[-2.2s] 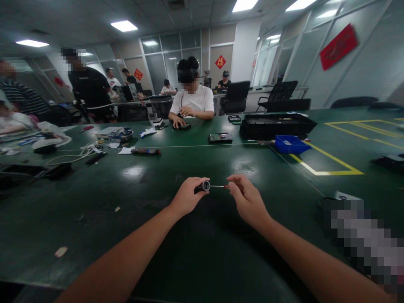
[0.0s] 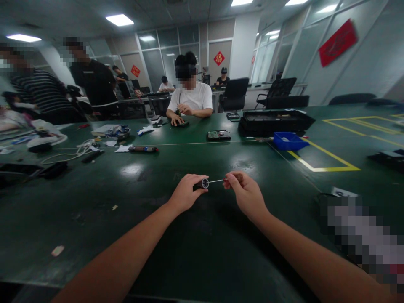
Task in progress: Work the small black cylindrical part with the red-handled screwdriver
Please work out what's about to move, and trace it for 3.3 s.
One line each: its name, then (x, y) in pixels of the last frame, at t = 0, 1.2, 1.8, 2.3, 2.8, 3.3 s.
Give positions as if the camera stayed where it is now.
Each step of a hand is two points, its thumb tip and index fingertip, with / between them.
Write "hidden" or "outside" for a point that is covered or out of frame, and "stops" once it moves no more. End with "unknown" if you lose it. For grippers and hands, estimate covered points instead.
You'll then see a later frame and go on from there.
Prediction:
red-handled screwdriver: (224, 180) (223, 182) (229, 179) (228, 181) (231, 179) (232, 179)
small black cylindrical part: (203, 183) (202, 183) (201, 182) (204, 185) (190, 173) (207, 195)
left hand: (206, 189)/(209, 177) (206, 189)/(208, 177) (205, 187)/(208, 176) (207, 190)/(210, 179) (199, 172)/(197, 171) (213, 199)/(214, 194)
right hand: (228, 174)/(225, 177) (227, 178)/(226, 174) (236, 169)/(233, 173) (231, 174)/(229, 178) (236, 173)/(233, 176) (237, 173)/(233, 176)

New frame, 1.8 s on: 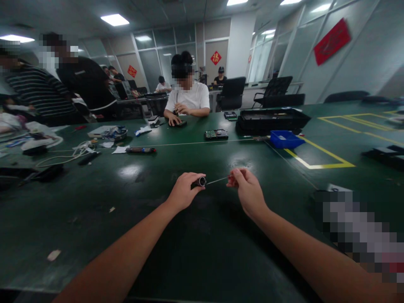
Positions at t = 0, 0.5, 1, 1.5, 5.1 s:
small black cylindrical part: (199, 182) (202, 184) (188, 173) (206, 195) hidden
left hand: (203, 187)/(206, 176) (205, 190)/(208, 179) (197, 171)/(195, 171) (211, 199)/(212, 194) unknown
right hand: (234, 168)/(231, 172) (228, 174)/(227, 177) (233, 172)/(231, 175) (234, 172)/(231, 175) (227, 176)/(224, 180)

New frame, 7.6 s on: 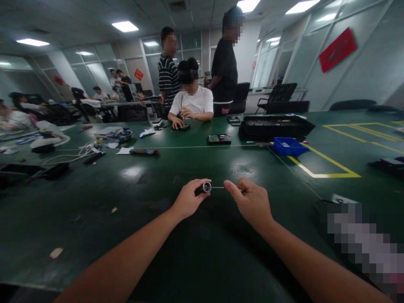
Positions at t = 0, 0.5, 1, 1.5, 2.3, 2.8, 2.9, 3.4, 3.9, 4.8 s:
right hand: (226, 181)/(236, 195) (225, 188)/(223, 183) (229, 184)/(224, 183) (228, 183)/(226, 176) (227, 183)/(224, 178) (232, 181)/(229, 175) (232, 181)/(228, 179) (239, 172)/(233, 178) (235, 175)/(232, 178) (232, 179)/(230, 182)

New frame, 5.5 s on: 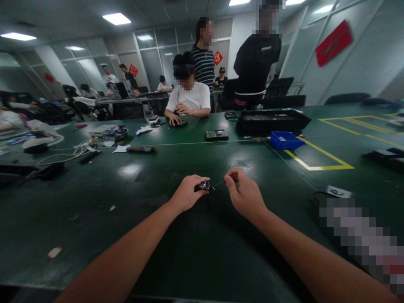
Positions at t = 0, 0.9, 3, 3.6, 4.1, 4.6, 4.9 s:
small black cylindrical part: (204, 185) (212, 199) hidden hidden hidden hidden hidden
small black cylindrical part: hidden hidden hidden hidden (59, 185) (163, 170) (209, 188)
left hand: (207, 191)/(210, 180) (218, 202)/(219, 193) unknown

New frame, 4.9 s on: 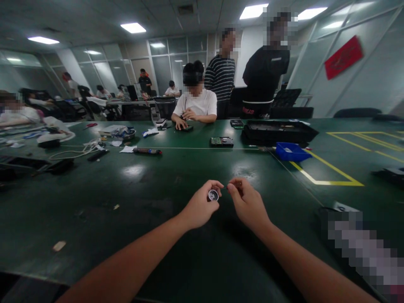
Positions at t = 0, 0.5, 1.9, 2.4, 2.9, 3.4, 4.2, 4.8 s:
small black cylindrical part: (213, 195) (203, 191) stops
left hand: (214, 204)/(223, 188) (206, 195)/(211, 184) (207, 195)/(211, 183) stops
right hand: (230, 185)/(229, 185) (227, 186)/(226, 189) (229, 185)/(229, 187) (223, 190)/(232, 198) (223, 194)/(220, 187) (224, 193)/(221, 191) (229, 183)/(226, 185) (233, 179)/(231, 183)

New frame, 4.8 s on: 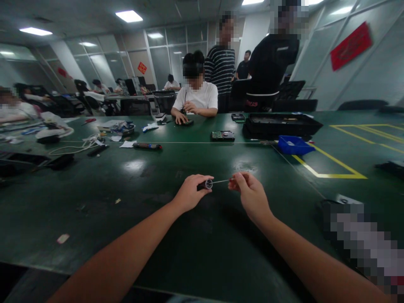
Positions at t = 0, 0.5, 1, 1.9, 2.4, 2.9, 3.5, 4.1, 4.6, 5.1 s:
right hand: (235, 173)/(232, 177) (226, 180)/(229, 186) (229, 182)/(223, 175) (237, 171)/(235, 176) (236, 173)/(232, 176) (228, 178)/(230, 185) (229, 182)/(225, 177) (236, 171)/(232, 176) (234, 174)/(230, 176) (228, 181)/(228, 180)

